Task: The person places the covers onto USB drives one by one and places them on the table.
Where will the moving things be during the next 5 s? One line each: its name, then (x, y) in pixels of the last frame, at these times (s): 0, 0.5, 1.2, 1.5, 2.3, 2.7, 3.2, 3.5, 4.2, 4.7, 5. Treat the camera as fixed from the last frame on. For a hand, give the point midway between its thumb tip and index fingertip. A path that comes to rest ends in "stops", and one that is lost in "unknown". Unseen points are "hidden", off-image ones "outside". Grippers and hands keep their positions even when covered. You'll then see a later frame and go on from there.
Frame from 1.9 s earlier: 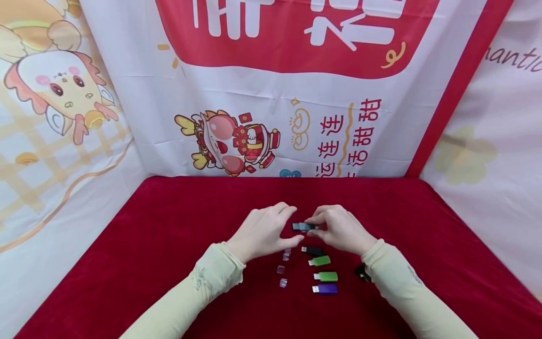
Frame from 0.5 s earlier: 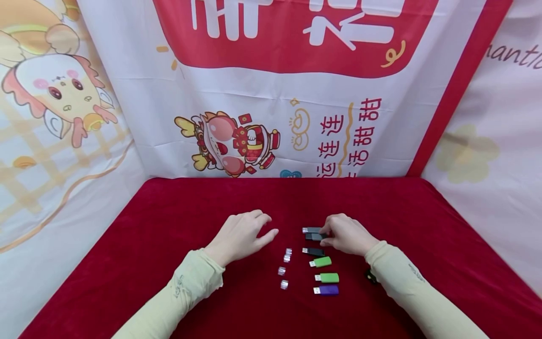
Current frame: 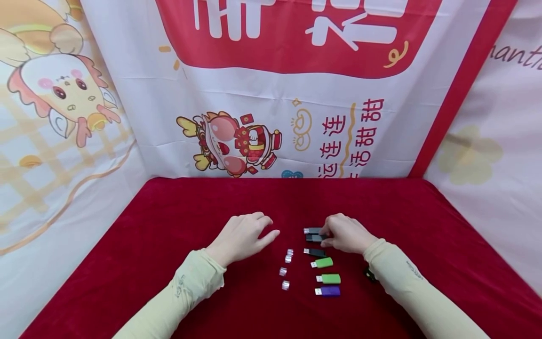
black USB drive: (315, 252) (315, 252) (315, 252) (315, 252) (313, 252) (313, 252) (313, 252) (313, 252) (313, 247) (316, 232) (321, 230)
right hand: (316, 241) (316, 241) (317, 241) (319, 236) (312, 251) (312, 252) (311, 254) (310, 254) (309, 251) (317, 240) (317, 236)

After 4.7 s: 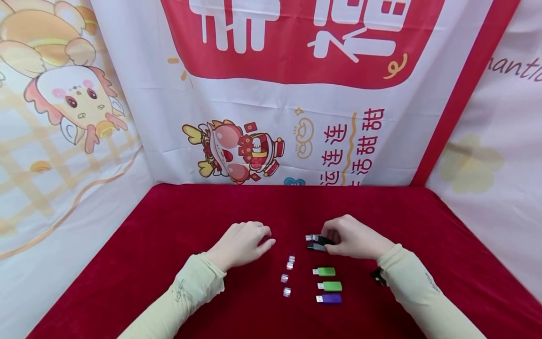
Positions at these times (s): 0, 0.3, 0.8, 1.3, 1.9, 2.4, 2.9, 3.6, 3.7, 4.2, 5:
clear plastic USB cap: (291, 259) (291, 259) (291, 259) (291, 259) hidden hidden (287, 232) (294, 237) (295, 238) (299, 243) (301, 239)
left hand: (268, 241) (274, 245) (285, 254) (287, 258) (288, 261) (286, 253) (285, 236) (291, 241) stops
right hand: (319, 245) (319, 241) (319, 239) (319, 240) (319, 240) (318, 239) (312, 239) (304, 245) stops

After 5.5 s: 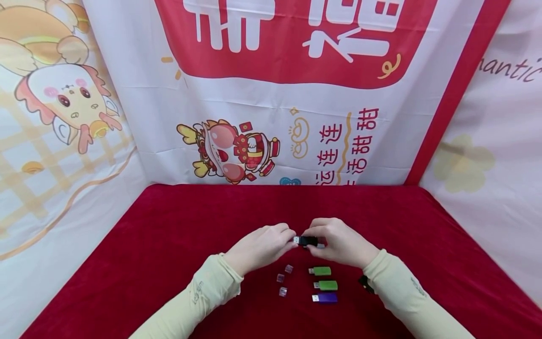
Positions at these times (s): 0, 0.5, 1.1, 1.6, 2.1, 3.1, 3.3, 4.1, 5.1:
black USB drive: (307, 241) (308, 238) (315, 241) (316, 243) (315, 248) (313, 254) stops
clear plastic USB cap: (296, 239) (299, 236) (307, 240) (308, 242) (307, 247) (307, 254) stops
left hand: (290, 244) (286, 230) (281, 228) (281, 231) (281, 234) (279, 238) (279, 239) (276, 239) (274, 245)
right hand: (300, 244) (303, 242) (311, 244) (312, 245) (311, 251) (312, 257) (312, 257) (319, 247) (316, 267)

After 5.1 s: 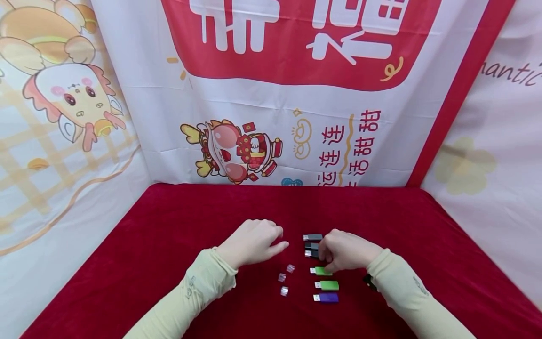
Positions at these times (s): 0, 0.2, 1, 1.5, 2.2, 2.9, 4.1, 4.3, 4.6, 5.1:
green USB drive: (321, 270) (321, 270) (320, 269) (322, 254) (324, 240) (324, 228) stops
left hand: (277, 245) (277, 246) (279, 249) (277, 249) (281, 256) (285, 264) (288, 271) (288, 271) (288, 272) (279, 253)
right hand: (318, 267) (317, 269) (319, 271) (322, 258) (320, 245) (321, 235) stops

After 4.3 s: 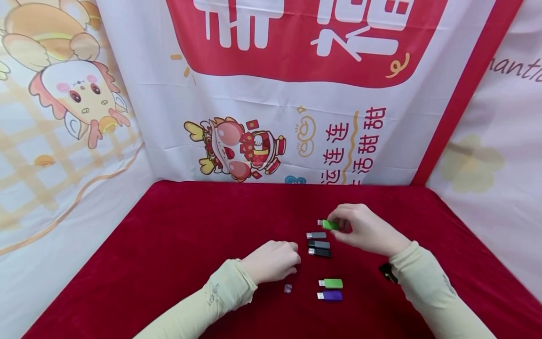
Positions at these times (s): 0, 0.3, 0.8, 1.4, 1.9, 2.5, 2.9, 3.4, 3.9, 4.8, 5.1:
green USB drive: (328, 224) (328, 225) (329, 223) (325, 224) (322, 228) (319, 233) (316, 236) stops
clear plastic USB cap: hidden hidden hidden (292, 224) (304, 234) stops
left hand: (291, 269) (292, 270) (283, 251) (292, 228) (303, 238) (302, 237) (302, 238) (302, 239) (300, 239) stops
right hand: (325, 233) (324, 233) (326, 231) (322, 232) (319, 235) (316, 240) (314, 242) stops

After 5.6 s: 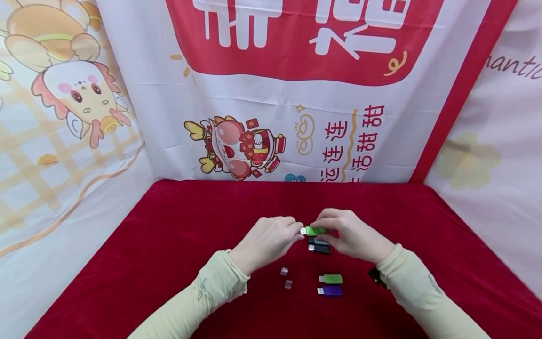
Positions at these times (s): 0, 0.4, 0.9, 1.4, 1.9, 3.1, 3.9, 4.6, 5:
green USB drive: (313, 231) (312, 232) (312, 234) (314, 234) (320, 245) (320, 258) stops
clear plastic USB cap: (303, 231) (303, 232) (303, 232) (304, 236) (311, 246) (311, 257) stops
left hand: (298, 235) (297, 236) (295, 237) (298, 239) (294, 238) (289, 247) (289, 252) stops
right hand: (310, 236) (309, 238) (308, 240) (310, 240) (321, 247) (323, 259) (325, 275) (327, 278) (325, 280)

